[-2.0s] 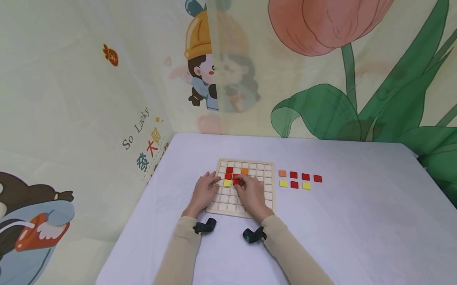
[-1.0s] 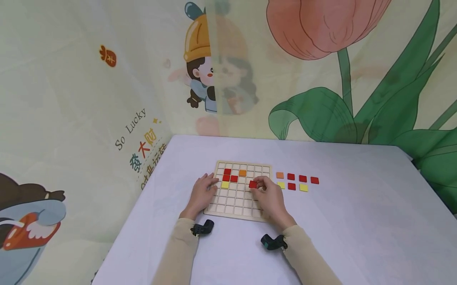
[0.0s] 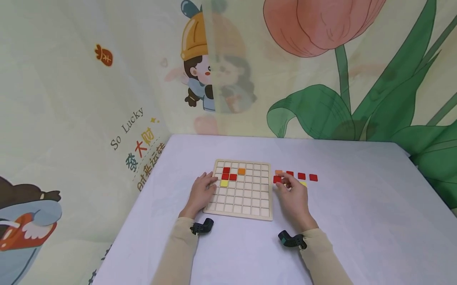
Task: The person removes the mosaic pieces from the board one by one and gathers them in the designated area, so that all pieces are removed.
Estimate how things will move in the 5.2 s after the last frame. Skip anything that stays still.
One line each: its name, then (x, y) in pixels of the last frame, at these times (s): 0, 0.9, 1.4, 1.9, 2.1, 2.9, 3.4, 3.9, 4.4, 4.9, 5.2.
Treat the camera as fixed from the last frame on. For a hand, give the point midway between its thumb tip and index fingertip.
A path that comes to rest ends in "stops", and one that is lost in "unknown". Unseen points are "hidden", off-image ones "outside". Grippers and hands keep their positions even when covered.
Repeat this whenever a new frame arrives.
red square tile: (277, 179) (306, 177) (314, 178) (315, 181) (316, 182) (315, 186) stops
right hand: (277, 180) (307, 178) (316, 177) (318, 181) (318, 182) (317, 186) (316, 187) (317, 187) (318, 185) (311, 179) (292, 179)

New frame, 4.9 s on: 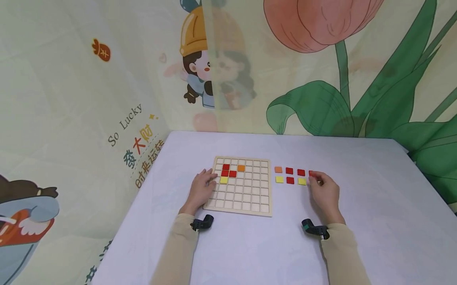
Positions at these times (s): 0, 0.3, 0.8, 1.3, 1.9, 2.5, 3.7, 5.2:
orange square tile: (241, 169) (241, 169) (241, 169) (241, 169) (241, 169) (241, 168) (241, 168) (254, 172)
right hand: (311, 175) (292, 175) (263, 179) (250, 176) (242, 173) (240, 169) (240, 168) (254, 172)

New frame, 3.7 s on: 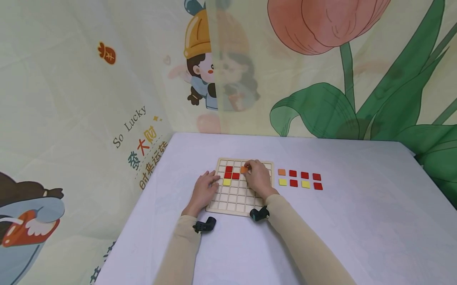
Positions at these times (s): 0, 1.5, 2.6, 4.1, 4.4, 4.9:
orange square tile: (244, 170) (258, 175) (272, 184) (283, 191) stops
right hand: (243, 170) (257, 174) (271, 184) (284, 192) stops

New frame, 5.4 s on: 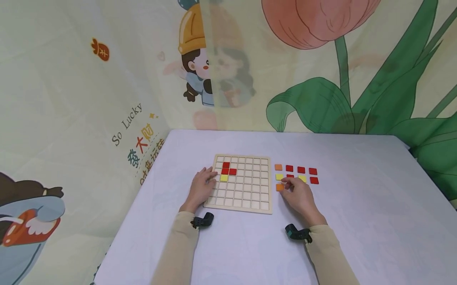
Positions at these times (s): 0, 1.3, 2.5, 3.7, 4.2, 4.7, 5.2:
right hand: (281, 186) (250, 181) (233, 174) (231, 173) (231, 172) (231, 172) (234, 172)

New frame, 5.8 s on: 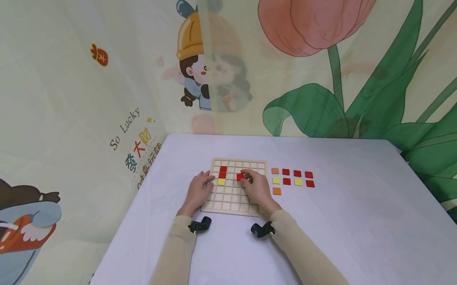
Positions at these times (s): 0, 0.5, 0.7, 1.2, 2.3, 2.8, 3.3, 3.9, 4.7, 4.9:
red square tile: (240, 177) (244, 179) (246, 182) (254, 186) (273, 186) (283, 185) (288, 187) (288, 190) stops
right hand: (240, 175) (244, 178) (246, 181) (253, 186) (273, 187) (282, 185) (289, 187) (289, 190) stops

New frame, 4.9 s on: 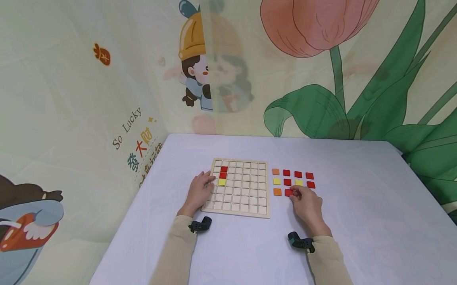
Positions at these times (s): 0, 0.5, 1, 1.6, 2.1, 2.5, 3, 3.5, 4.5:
right hand: (290, 193) (290, 192) (290, 186) (254, 188) (238, 186) (227, 185) (224, 181) (222, 183) (220, 182)

